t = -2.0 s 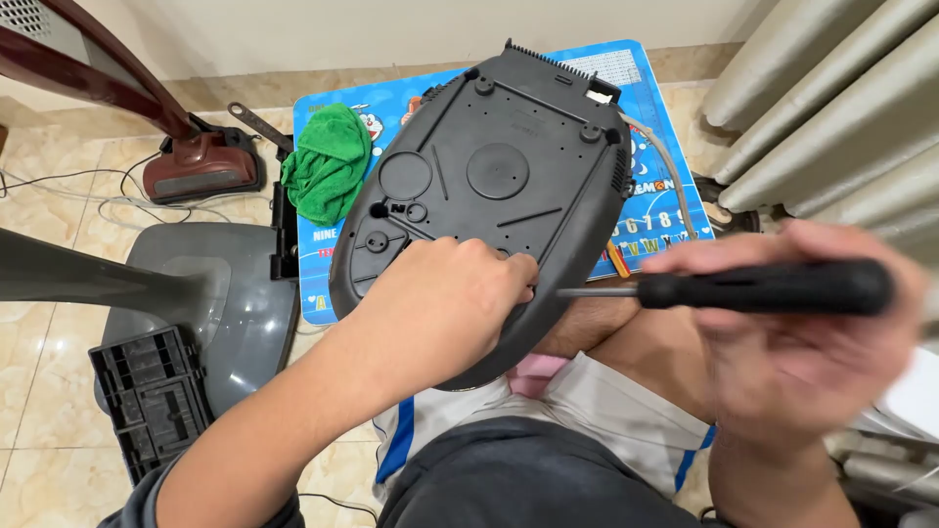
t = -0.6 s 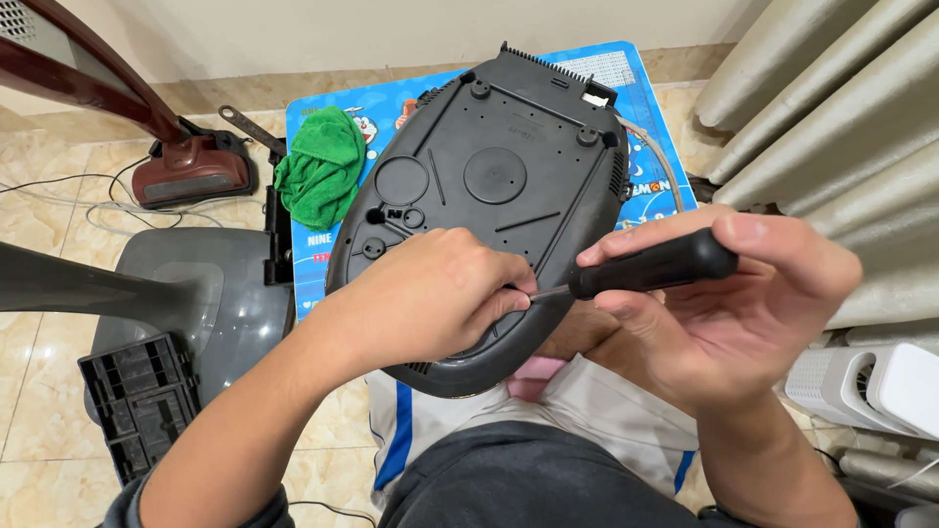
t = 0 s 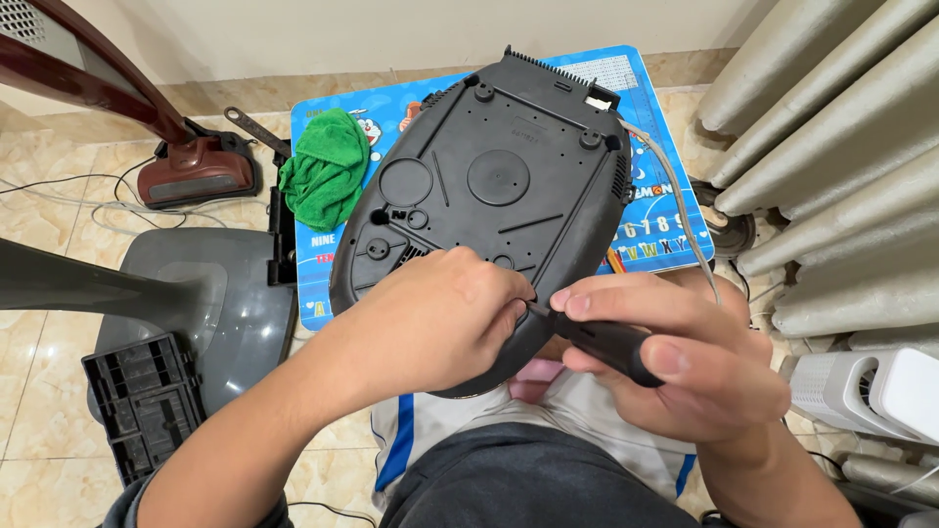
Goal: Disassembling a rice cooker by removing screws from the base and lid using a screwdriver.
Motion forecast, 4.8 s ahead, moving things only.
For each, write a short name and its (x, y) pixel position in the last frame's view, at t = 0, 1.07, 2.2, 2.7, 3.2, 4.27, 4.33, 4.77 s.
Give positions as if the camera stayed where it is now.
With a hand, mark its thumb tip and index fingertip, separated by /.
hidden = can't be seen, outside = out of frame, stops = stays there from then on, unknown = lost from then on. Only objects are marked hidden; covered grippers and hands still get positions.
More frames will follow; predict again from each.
black rice cooker: (481, 220) (481, 220) (485, 238) (514, 253) stops
black-handled screwdriver: (594, 339) (616, 343) (707, 440) (729, 487) (743, 518) (611, 405) (609, 403) (631, 409)
left hand: (503, 313)/(500, 323) (511, 331)/(493, 331) (294, 361)/(310, 351) (293, 284)/(291, 288) (298, 259)/(341, 301) (328, 255)/(351, 293) stops
right hand: (569, 346)/(650, 348) (599, 341)/(700, 359) (767, 433)/(739, 418) unknown

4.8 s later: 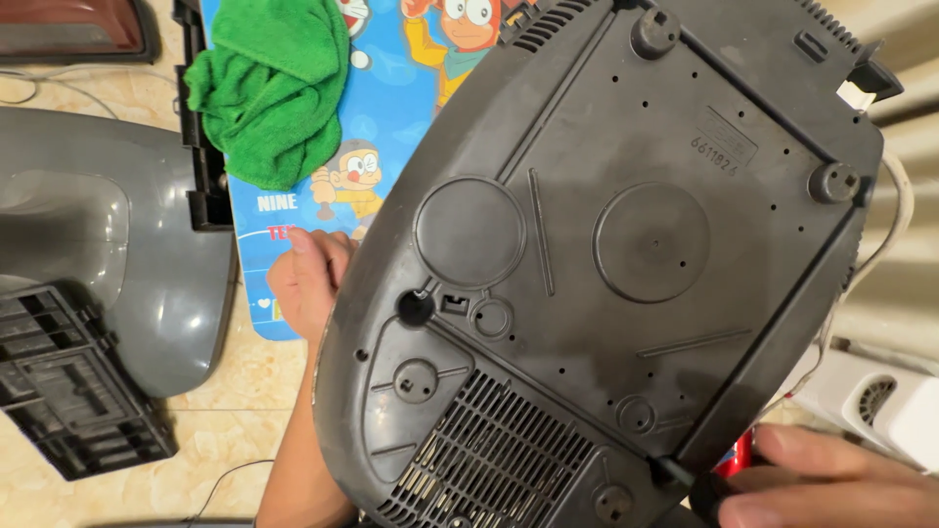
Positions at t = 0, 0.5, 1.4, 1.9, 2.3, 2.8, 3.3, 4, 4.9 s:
black rice cooker: (599, 286) (583, 281) (576, 280) (576, 284) (564, 280) (579, 303) stops
black-handled screwdriver: (710, 494) (726, 497) (710, 494) (720, 518) (692, 504) outside (702, 514) outside outside
left hand: (294, 235)/(335, 290) (294, 234)/(336, 283) (295, 236)/(331, 287) (297, 239)/(331, 287) (285, 240)/(317, 285) (233, 357)/(276, 359) outside outside outside
right hand: outside/(770, 525) outside/(832, 524) outside outside/(749, 495) (674, 497)/(654, 453) outside/(693, 525) outside/(677, 486) outside outside/(675, 527)

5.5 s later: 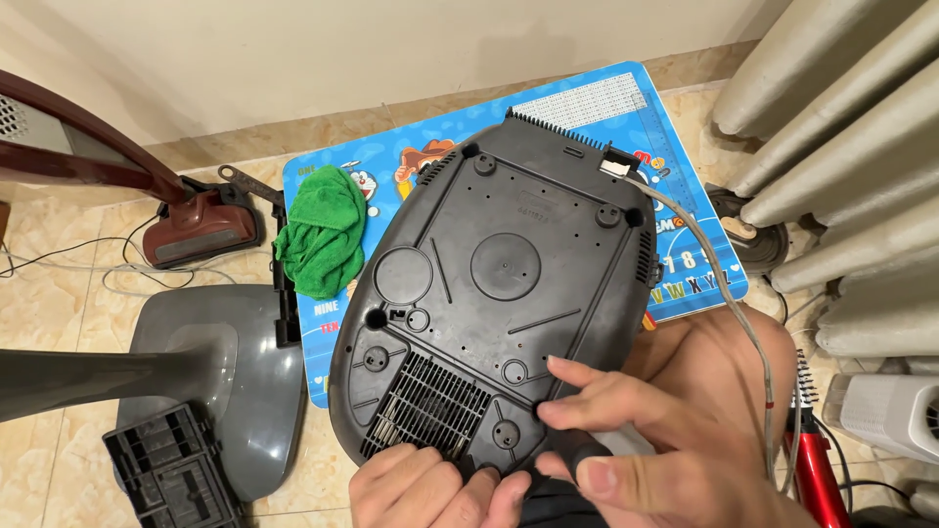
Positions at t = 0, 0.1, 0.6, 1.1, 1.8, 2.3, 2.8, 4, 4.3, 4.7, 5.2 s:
black-handled screwdriver: (577, 449) (577, 455) (577, 456) (571, 436) (572, 449) (569, 457) (574, 455) (564, 431) (587, 465) (567, 456) (538, 441)
left hand: (522, 462)/(490, 476) (521, 463)/(492, 475) (521, 459)/(492, 474) (521, 452)/(492, 469) (523, 454)/(491, 469) (519, 460)/(493, 479) (492, 455)/(479, 485) (498, 463)/(480, 490) (497, 465)/(481, 489) (495, 463)/(476, 488) (458, 470)/(445, 511)
right hand: (586, 486)/(585, 464) (592, 485)/(575, 452) (577, 480)/(551, 439) (573, 474)/(569, 441) (544, 485)/(588, 466) (508, 453)/(546, 490) (513, 492)/(572, 490) (543, 496)/(604, 457) (562, 520)/(612, 472) (495, 447)/(517, 497) (494, 478)/(543, 480)

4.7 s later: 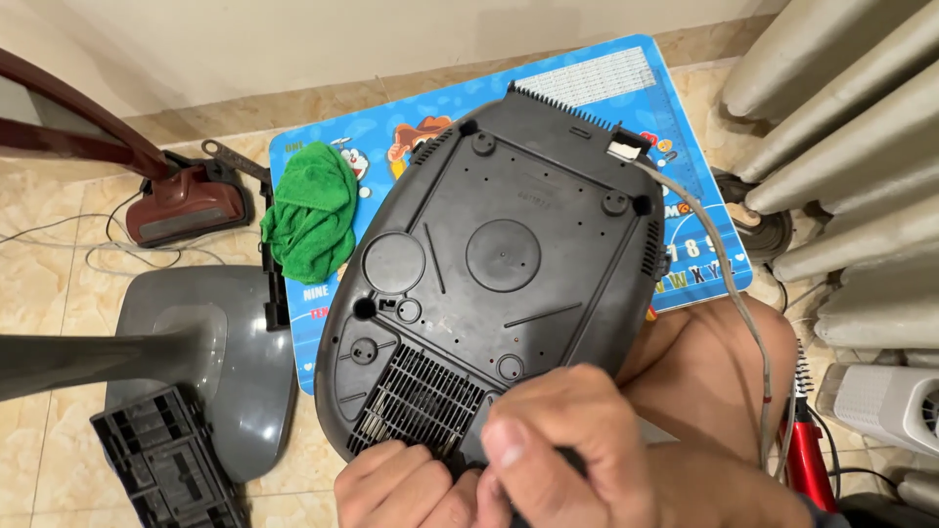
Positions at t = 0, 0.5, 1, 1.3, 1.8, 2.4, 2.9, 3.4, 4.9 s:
black-handled screwdriver: (565, 459) (534, 442) (564, 417) (568, 469) (532, 448) (538, 424) (560, 474) (562, 490) (517, 440)
left hand: (490, 459)/(470, 484) (453, 466)/(438, 507) (492, 461)/(469, 483) (487, 454)/(466, 494) (480, 470)/(453, 517) (503, 475)/(471, 489) (492, 454)/(470, 480) (488, 460)/(475, 486) unknown
right hand: (490, 450)/(513, 501) (489, 480)/(540, 482) (530, 496)/(556, 510) (491, 465)/(502, 500) (483, 498)/(524, 526) (505, 499)/(522, 525) (494, 483)/(564, 492) (488, 482)/(560, 498) (551, 483)/(530, 484)

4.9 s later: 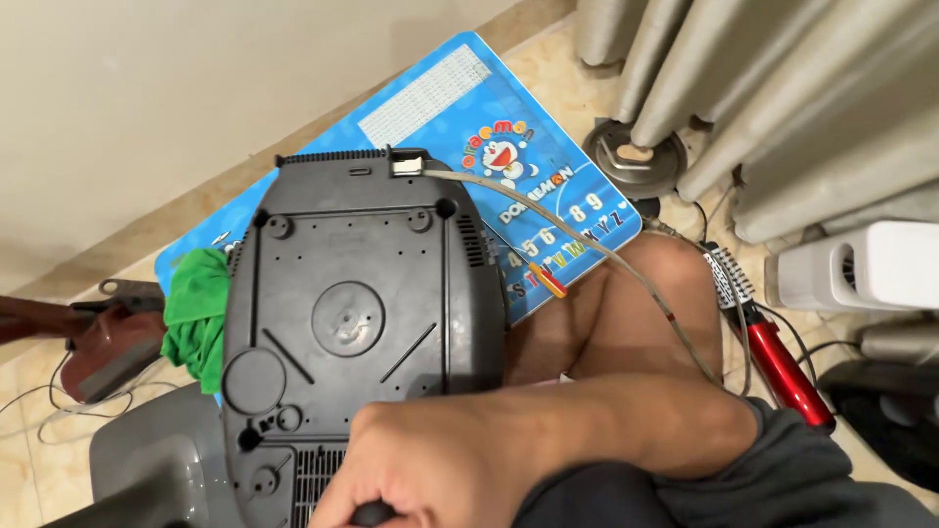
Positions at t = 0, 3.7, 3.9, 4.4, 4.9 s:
black-handled screwdriver: (373, 513) (406, 439) (406, 435) (403, 394) (433, 401)
right hand: outside (342, 484)/(438, 487) (338, 456)/(430, 471) (370, 468)/(449, 447) (369, 435)/(440, 447)

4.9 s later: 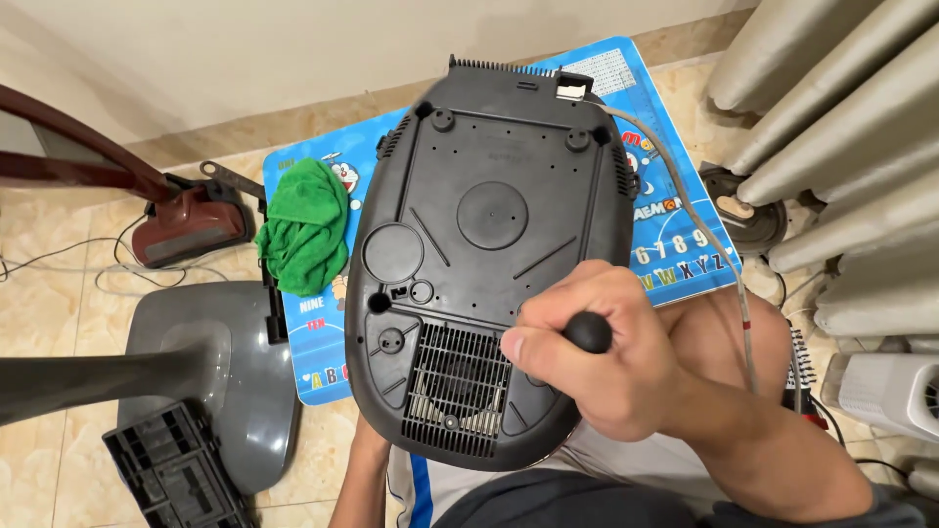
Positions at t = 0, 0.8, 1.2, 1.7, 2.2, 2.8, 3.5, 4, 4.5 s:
black-handled screwdriver: (587, 331) (619, 306) (593, 505) (577, 471) (567, 477) (591, 511) (613, 520) (668, 527) (559, 169)
small metal screws: hidden hidden (460, 468) (502, 468) (500, 461) (454, 431) (527, 497) (514, 502) hidden
right hand: (516, 343)/(582, 374) (587, 397)/(650, 429) (558, 518)/(568, 514) (544, 493)/(511, 456) (541, 505)/(504, 471) (542, 503)/(529, 494) (549, 522)/(536, 512) (554, 502)/(553, 509) (453, 197)/(449, 167)

